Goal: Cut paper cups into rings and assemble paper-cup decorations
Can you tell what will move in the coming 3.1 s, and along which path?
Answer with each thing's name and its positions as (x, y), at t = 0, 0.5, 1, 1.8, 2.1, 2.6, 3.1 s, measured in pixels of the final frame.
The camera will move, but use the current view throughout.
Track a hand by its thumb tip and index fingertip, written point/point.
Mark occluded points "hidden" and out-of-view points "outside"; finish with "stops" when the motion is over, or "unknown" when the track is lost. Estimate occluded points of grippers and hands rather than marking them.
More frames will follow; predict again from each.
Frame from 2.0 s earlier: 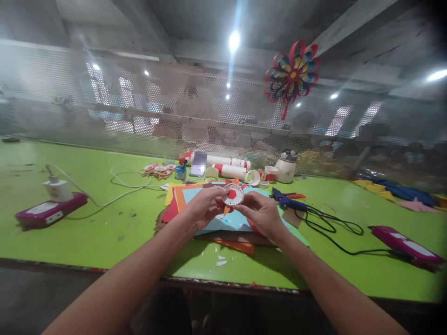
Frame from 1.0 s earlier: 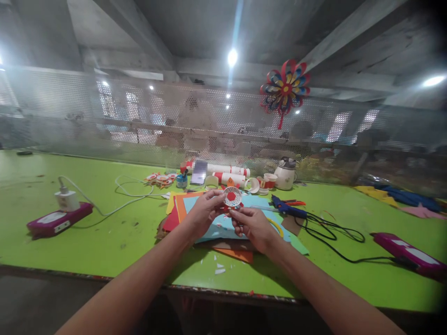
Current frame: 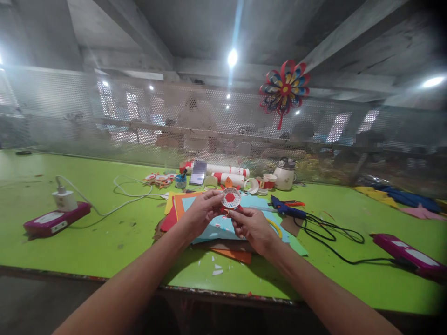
round red and white paper-cup decoration: (230, 198) (225, 194) (219, 194) (217, 195) (217, 195) (222, 196) (222, 197)
left hand: (225, 195)/(226, 198) (221, 191)/(222, 194) (216, 190)/(218, 192) (214, 192)/(216, 194) (213, 191)/(216, 193) (219, 192)/(218, 199) (220, 192)/(219, 199)
right hand: (229, 212)/(227, 215) (228, 214)/(225, 226) (241, 199)/(240, 212) (235, 205)/(237, 217) (231, 208)/(234, 220) (226, 215)/(228, 228) (228, 212)/(231, 225)

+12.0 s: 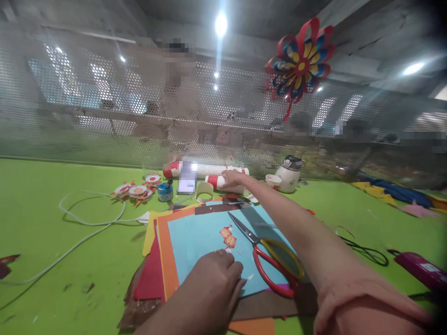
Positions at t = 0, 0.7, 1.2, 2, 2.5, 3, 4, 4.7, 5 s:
red and white paper cup: (213, 181) (215, 179) (221, 176) (218, 175) (210, 162) (215, 162) (244, 261) (207, 221) (216, 223)
short stack of paper cups: (230, 184) (231, 183) (233, 183) (232, 182) (229, 179) (230, 182) (235, 194) stops
left hand: (242, 280)/(236, 286) (225, 203)/(226, 204) (226, 177)/(222, 174) (222, 174)/(218, 171) (214, 160)/(207, 156) (210, 155)/(212, 160) (231, 243)/(231, 216) (203, 215)/(202, 204) (215, 231)/(206, 200)
right hand: (223, 180)/(223, 176) (218, 184)/(218, 179) (221, 189)/(221, 173) (224, 188)/(223, 177) (226, 181)/(225, 177) unknown

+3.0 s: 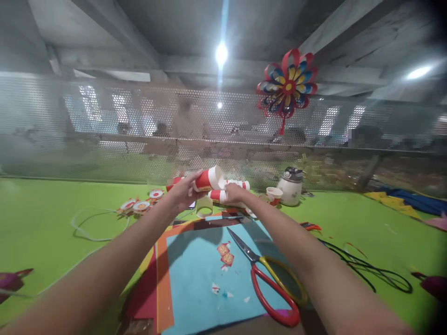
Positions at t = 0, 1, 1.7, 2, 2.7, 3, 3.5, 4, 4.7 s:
red and white paper cup: (207, 179) (226, 256) (199, 224) (207, 225) (239, 261) (243, 268) (233, 262) (229, 258) (182, 219)
short stack of paper cups: (230, 196) (231, 209) stops
large scissors with red and yellow handles: (256, 262) (256, 262) (255, 254) (255, 251) (266, 226) (265, 227) (266, 238) (262, 240) (257, 256)
left hand: (204, 172)/(207, 176) (219, 260)/(222, 231) (196, 230)/(196, 219) (207, 247)/(200, 215) (230, 273)/(237, 251) (231, 282)/(243, 267) (227, 260)/(227, 242) (230, 259)/(226, 231) (177, 221)/(182, 210)

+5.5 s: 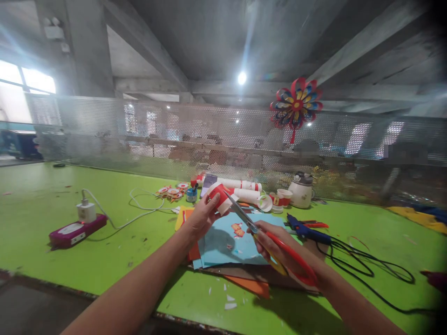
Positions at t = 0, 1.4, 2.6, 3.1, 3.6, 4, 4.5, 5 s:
right hand: (255, 231)/(258, 246) (254, 230)/(258, 248) (254, 231)/(255, 247) (253, 232)/(254, 248) (250, 234)/(261, 250) (250, 234)/(259, 249) (250, 233)/(260, 255) (250, 235)/(258, 249)

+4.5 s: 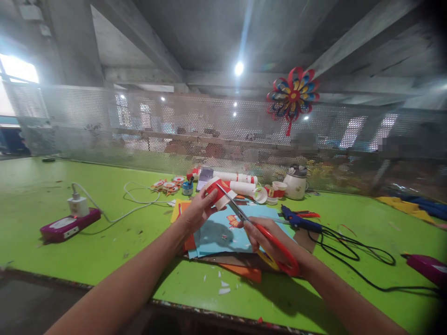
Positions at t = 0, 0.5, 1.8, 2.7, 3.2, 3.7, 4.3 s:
red and white paper cup: (219, 194) (221, 195) (212, 186) (214, 188) (223, 191) stops
large scissors with red and yellow handles: (251, 224) (253, 224) (262, 219) (260, 222) (256, 221) (257, 223) (261, 226)
left hand: (218, 191)/(222, 185) (220, 191)/(223, 186) (207, 183)/(210, 178) (216, 193)/(213, 182) (218, 201)/(221, 182) (222, 202)/(220, 183) (222, 196)/(220, 181)
right hand: (244, 223)/(253, 243) (243, 225)/(251, 238) (257, 221)/(260, 233) (247, 228)/(252, 218) (248, 229)/(251, 214) (257, 223)/(247, 210) (257, 227)/(244, 219)

